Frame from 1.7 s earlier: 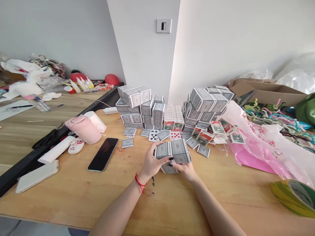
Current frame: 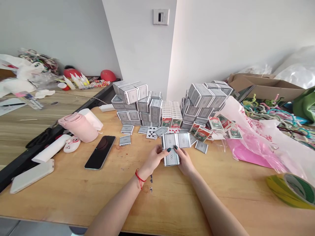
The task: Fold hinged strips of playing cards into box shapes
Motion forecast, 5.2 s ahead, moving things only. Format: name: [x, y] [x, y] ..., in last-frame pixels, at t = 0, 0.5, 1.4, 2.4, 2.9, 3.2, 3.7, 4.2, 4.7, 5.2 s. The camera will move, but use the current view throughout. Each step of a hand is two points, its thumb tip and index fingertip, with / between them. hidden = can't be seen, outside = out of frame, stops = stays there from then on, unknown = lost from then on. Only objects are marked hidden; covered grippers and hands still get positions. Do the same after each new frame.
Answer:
L-shaped box of folded playing cards: [175, 146] [171, 145] [171, 142] [176, 139] [162, 140] [167, 149] [169, 155] [170, 156] stops
left hand: [169, 150]/[169, 147] [165, 146]/[164, 145] [166, 146]/[165, 139] [166, 148]/[161, 139] [147, 138]/[150, 136] [157, 144]/[156, 137] [156, 144]/[157, 137] [164, 148]/[168, 144] [163, 146]/[165, 140] [162, 144]/[166, 137]
right hand: [175, 147]/[170, 146] [172, 151]/[168, 146] [171, 153]/[166, 149] [169, 152]/[170, 142] [183, 144]/[180, 137] [177, 149]/[178, 138] [173, 148]/[172, 144] [171, 147]/[171, 145] [168, 146]/[172, 144] [173, 143]/[173, 144]

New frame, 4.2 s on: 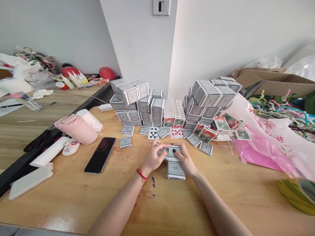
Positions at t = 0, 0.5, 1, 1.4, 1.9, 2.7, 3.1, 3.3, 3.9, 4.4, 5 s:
L-shaped box of folded playing cards: [173, 160] [177, 165] [177, 163] [173, 160] [178, 157] [170, 151] [169, 152] [171, 153] [168, 155] [166, 172] [166, 172]
left hand: [167, 151]/[171, 146] [166, 149]/[168, 142] [165, 147]/[169, 139] [150, 140]/[151, 138] [175, 175]/[176, 155] [159, 147]/[160, 139] [167, 161]/[167, 146] [167, 161]/[167, 149] [149, 142]/[151, 150] [159, 154]/[164, 149] [162, 151]/[163, 150]
right hand: [175, 151]/[174, 147] [171, 149]/[175, 147] [176, 145]/[176, 147] [179, 148]/[178, 143] [186, 146]/[181, 141] [173, 150]/[176, 137] [177, 148]/[177, 137] [185, 144]/[180, 136] [187, 144]/[180, 138] [176, 153]/[171, 148] [174, 152]/[169, 148]

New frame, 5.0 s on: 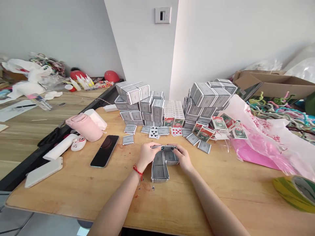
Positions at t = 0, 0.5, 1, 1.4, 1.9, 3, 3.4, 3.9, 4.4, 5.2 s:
L-shaped box of folded playing cards: [163, 161] [162, 158] [165, 156] [163, 150] [166, 140] [166, 158] stops
folded grey-backed playing card: [193, 139] [193, 139] [193, 139] [193, 139] [193, 139] [192, 139] [187, 141] [183, 140] [182, 136] [174, 133]
left hand: [162, 147]/[162, 146] [163, 145]/[164, 147] [156, 141]/[161, 143] [151, 140]/[159, 144] [156, 142]/[159, 139] [159, 145]/[165, 146] [162, 142]/[165, 136] [163, 136]/[161, 128] [159, 136]/[157, 129] [158, 136]/[155, 127]
right hand: [173, 149]/[168, 145] [173, 148]/[168, 142] [177, 146]/[173, 140] [174, 149]/[170, 145] [178, 147]/[176, 142] [190, 143]/[194, 138] [184, 144]/[192, 139] [180, 143]/[186, 136] [179, 138]/[185, 132] [174, 135]/[176, 130]

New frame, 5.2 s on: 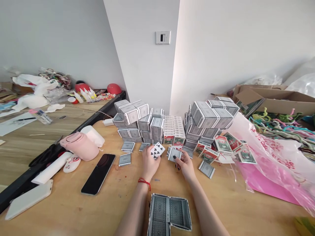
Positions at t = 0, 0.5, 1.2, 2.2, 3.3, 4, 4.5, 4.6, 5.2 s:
folded grey-backed playing card: [175, 155] [174, 155] [175, 155] [175, 156] [186, 154] [185, 155] [184, 155] [183, 155] [178, 156]
folded black-suit playing card: [157, 150] [158, 151] [162, 153] [165, 158] [168, 155] stops
left hand: [158, 156]/[154, 147] [158, 154]/[158, 148] [165, 156]/[163, 160] [164, 154]/[165, 163] [170, 160]/[167, 149] [167, 159]/[164, 148] [167, 160]/[163, 145] [167, 160]/[163, 146] [168, 160]/[166, 147]
right hand: [175, 157]/[177, 150] [176, 155]/[177, 150] [177, 155]/[178, 148] [172, 159]/[175, 151] [187, 154]/[190, 149] [185, 154]/[187, 148] [184, 153]/[185, 147] [184, 153]/[185, 147] [179, 155]/[179, 150]

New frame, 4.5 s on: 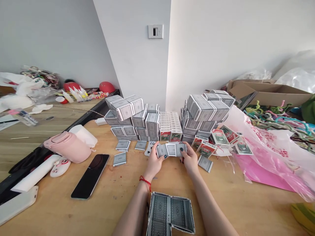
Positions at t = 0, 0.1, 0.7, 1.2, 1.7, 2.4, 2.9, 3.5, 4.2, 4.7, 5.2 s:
folded grey-backed playing card: [181, 150] [181, 150] [175, 152] [175, 152] [175, 153] [175, 154] [174, 154] [172, 150] [174, 151] [171, 155] [173, 151]
left hand: [165, 156]/[159, 142] [165, 157]/[160, 142] [165, 156]/[163, 144] [165, 157]/[165, 146] [166, 158]/[167, 148] [164, 159]/[167, 149] [163, 158]/[166, 148] [161, 153]/[164, 151] [157, 148]/[161, 145] [162, 149]/[160, 153] [154, 148]/[157, 156]
right hand: [181, 149]/[182, 142] [181, 149]/[182, 142] [176, 150]/[176, 145] [176, 151]/[176, 144] [176, 151]/[176, 145] [175, 153]/[176, 149] [173, 155]/[175, 148] [182, 148]/[178, 147] [173, 152]/[178, 146] [170, 156]/[173, 154] [172, 152]/[175, 150]

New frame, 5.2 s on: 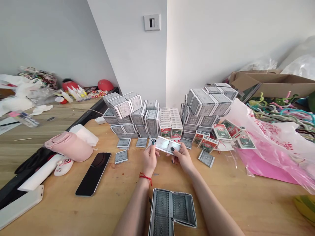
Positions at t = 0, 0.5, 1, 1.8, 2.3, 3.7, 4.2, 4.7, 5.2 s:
folded grey-backed playing card: [174, 147] [178, 146] [178, 144] [180, 142] [179, 143] [173, 146] [171, 148] [176, 141] [171, 147]
folded black-suit playing card: [162, 144] [167, 140] [167, 140] [171, 134] [172, 133] [164, 137] [162, 138] [164, 140] [163, 158]
folded black-suit playing card: [152, 142] [155, 145] [154, 144] [167, 150] [168, 151] [166, 154] [165, 155] [176, 153] [177, 157]
left hand: [154, 145]/[158, 153] [156, 149]/[151, 144] [156, 149]/[151, 142] [161, 146]/[162, 151] [165, 149]/[163, 155] [164, 148]/[165, 151] [163, 147]/[163, 154] [155, 144]/[163, 147] [161, 148]/[164, 148]
right hand: [173, 148]/[176, 147] [177, 145]/[180, 145] [183, 143]/[182, 144] [181, 144]/[185, 143] [180, 145]/[181, 142] [174, 148]/[172, 139] [172, 151]/[170, 141] [178, 146]/[177, 144] [175, 148]/[176, 149]

